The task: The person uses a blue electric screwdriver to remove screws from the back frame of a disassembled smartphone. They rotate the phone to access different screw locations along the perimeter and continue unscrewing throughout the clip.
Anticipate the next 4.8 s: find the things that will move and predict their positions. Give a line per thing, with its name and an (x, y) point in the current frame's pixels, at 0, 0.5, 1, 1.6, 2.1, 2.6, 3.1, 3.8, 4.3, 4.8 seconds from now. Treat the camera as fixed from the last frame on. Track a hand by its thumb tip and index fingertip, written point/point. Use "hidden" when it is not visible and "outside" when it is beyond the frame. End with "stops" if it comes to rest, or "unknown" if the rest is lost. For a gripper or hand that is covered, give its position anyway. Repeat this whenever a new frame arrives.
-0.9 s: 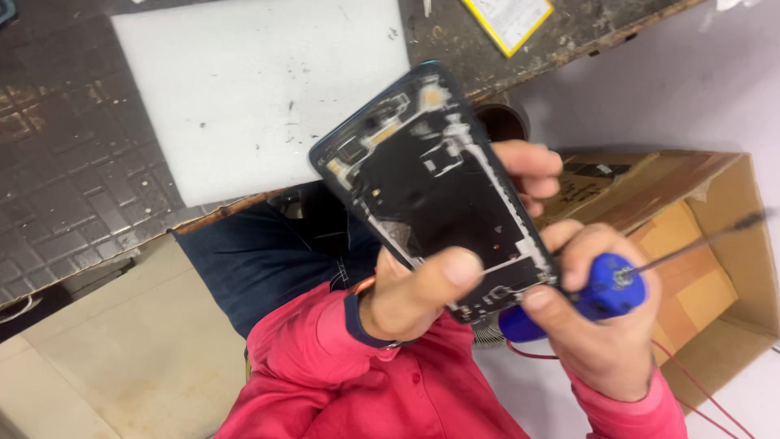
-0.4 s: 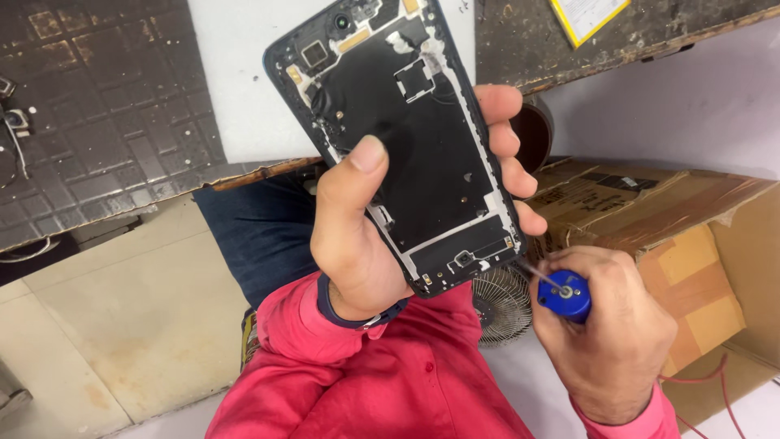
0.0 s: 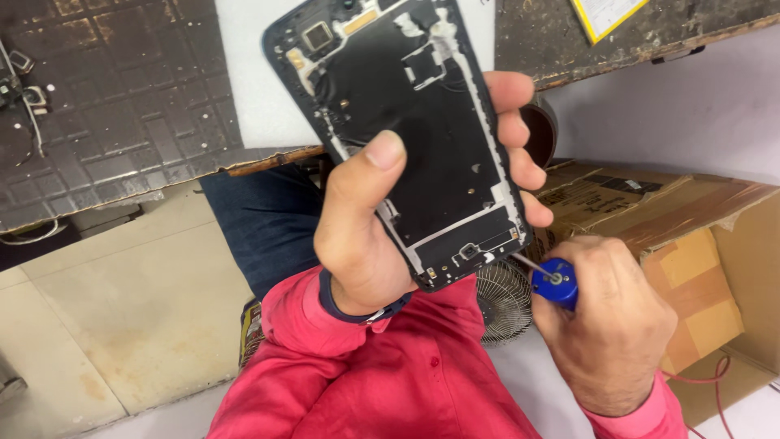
black smartphone frame: (400, 134) (368, 133) (371, 134) (378, 137) (360, 160) (343, 186) (326, 202) (320, 191) (303, 194) (270, 252)
blue electric screwdriver: (556, 282) (589, 288) (505, 309) (501, 302) (495, 299) (478, 302) (482, 303) (484, 302) (490, 297) (514, 285)
left hand: (382, 140)/(491, 113) (285, 163)/(456, 99) (238, 184)/(448, 91) (267, 199)/(461, 109) (258, 235)/(433, 134) (246, 284)/(383, 141) (254, 307)/(360, 159) (235, 296)/(354, 145) (235, 291)/(340, 154) (237, 313)/(290, 181)
right hand: (544, 271)/(555, 251) (553, 263)/(583, 268) (479, 294)/(506, 284) (485, 298)/(500, 275) (484, 303)/(494, 275) (460, 299)/(480, 275) (458, 297)/(483, 277) (460, 292)/(484, 274) (467, 289)/(492, 274) (483, 273)/(514, 265)

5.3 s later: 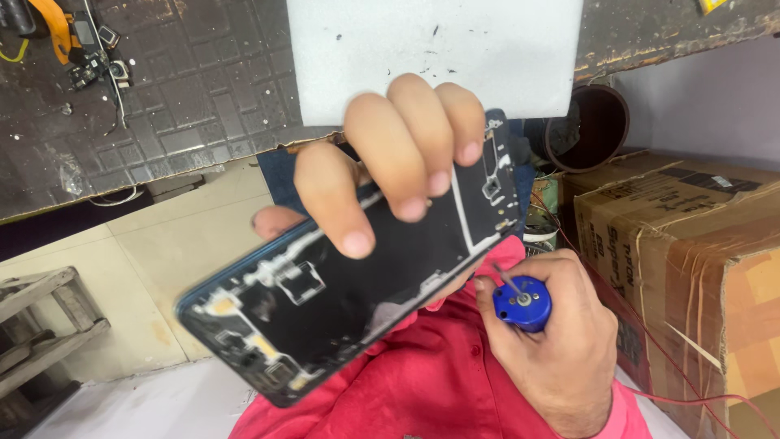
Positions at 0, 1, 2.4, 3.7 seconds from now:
black smartphone frame: (360, 262) (393, 256) (412, 238) (428, 226)
blue electric screwdriver: (522, 302) (508, 303) (489, 328) (496, 331)
left hand: (241, 227)/(360, 259) (297, 233)/(418, 262) (315, 225)/(433, 243) (346, 213)/(456, 218)
right hand: (480, 281)/(522, 274) (480, 296)/(514, 281) (463, 321)/(488, 303) (470, 326)/(492, 306)

